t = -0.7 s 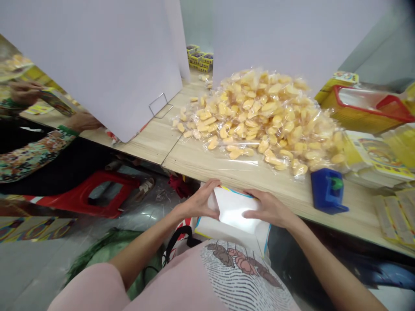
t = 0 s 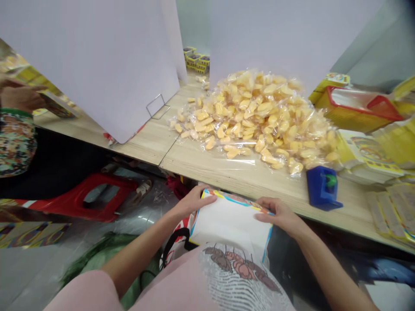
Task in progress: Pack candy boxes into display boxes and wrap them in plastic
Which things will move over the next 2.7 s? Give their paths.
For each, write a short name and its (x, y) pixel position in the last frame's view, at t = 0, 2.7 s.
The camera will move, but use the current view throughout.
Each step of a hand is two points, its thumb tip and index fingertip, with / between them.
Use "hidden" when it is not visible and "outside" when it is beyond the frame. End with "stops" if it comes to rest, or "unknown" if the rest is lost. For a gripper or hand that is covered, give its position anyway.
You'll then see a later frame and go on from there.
colorful cardboard display box: (232, 225) (252, 180)
left hand: (218, 195)/(216, 192) (260, 195)/(250, 137)
right hand: (258, 212)/(254, 208) (286, 173)/(272, 168)

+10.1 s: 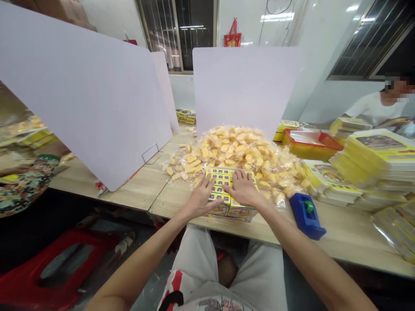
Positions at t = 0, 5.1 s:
right hand: (223, 182)/(231, 176) (264, 130)/(260, 131)

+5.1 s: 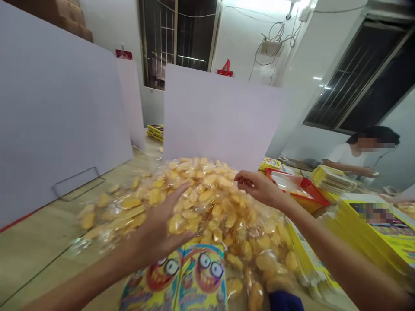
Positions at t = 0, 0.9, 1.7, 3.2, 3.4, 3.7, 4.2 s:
clear plastic bag: hidden (157, 298) outside hidden (190, 226) (181, 242) (150, 286)
right hand: (240, 184)/(235, 183) (185, 240)/(195, 259) (170, 275)/(185, 249) unknown

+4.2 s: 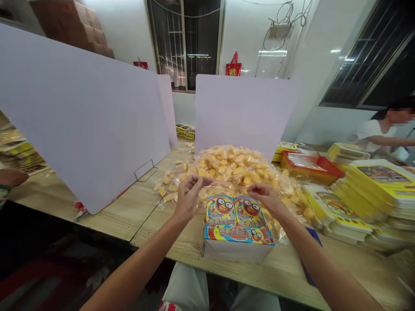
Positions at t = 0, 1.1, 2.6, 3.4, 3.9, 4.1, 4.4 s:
clear plastic bag: (228, 197) (249, 238) (245, 260) (241, 246) stops
left hand: (206, 179)/(207, 182) (271, 229)/(270, 232) (272, 242)/(275, 250) (274, 241)/(275, 245) (286, 237)/(278, 243) (288, 219)/(286, 234) (286, 214)/(283, 223)
right hand: (248, 192)/(250, 194) (272, 227)/(275, 222) (281, 245)/(276, 251) (283, 265)/(282, 274) unknown

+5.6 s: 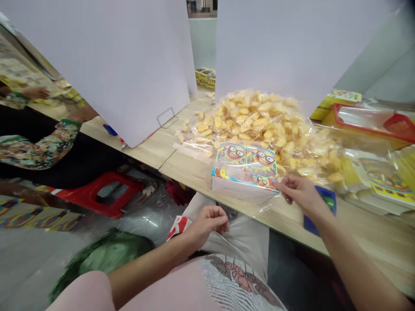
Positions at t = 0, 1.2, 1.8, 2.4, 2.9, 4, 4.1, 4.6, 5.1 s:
clear plastic bag: (250, 186) (240, 175) (241, 174) (242, 171) (247, 155) (242, 165) stops
left hand: (230, 217)/(226, 224) (217, 169)/(215, 171) (216, 170)/(216, 172) (215, 166)/(214, 168) (229, 142)/(225, 142) (219, 162)/(209, 164) (220, 162)/(209, 164) (219, 163)/(210, 166) (220, 164)/(211, 167)
right hand: (273, 182)/(284, 190) (271, 178)/(278, 188) (271, 178)/(279, 188) (280, 177)/(289, 189) (271, 152)/(276, 155) (274, 172)/(286, 188) (274, 173)/(285, 189) (273, 172)/(283, 185) (273, 174)/(282, 185)

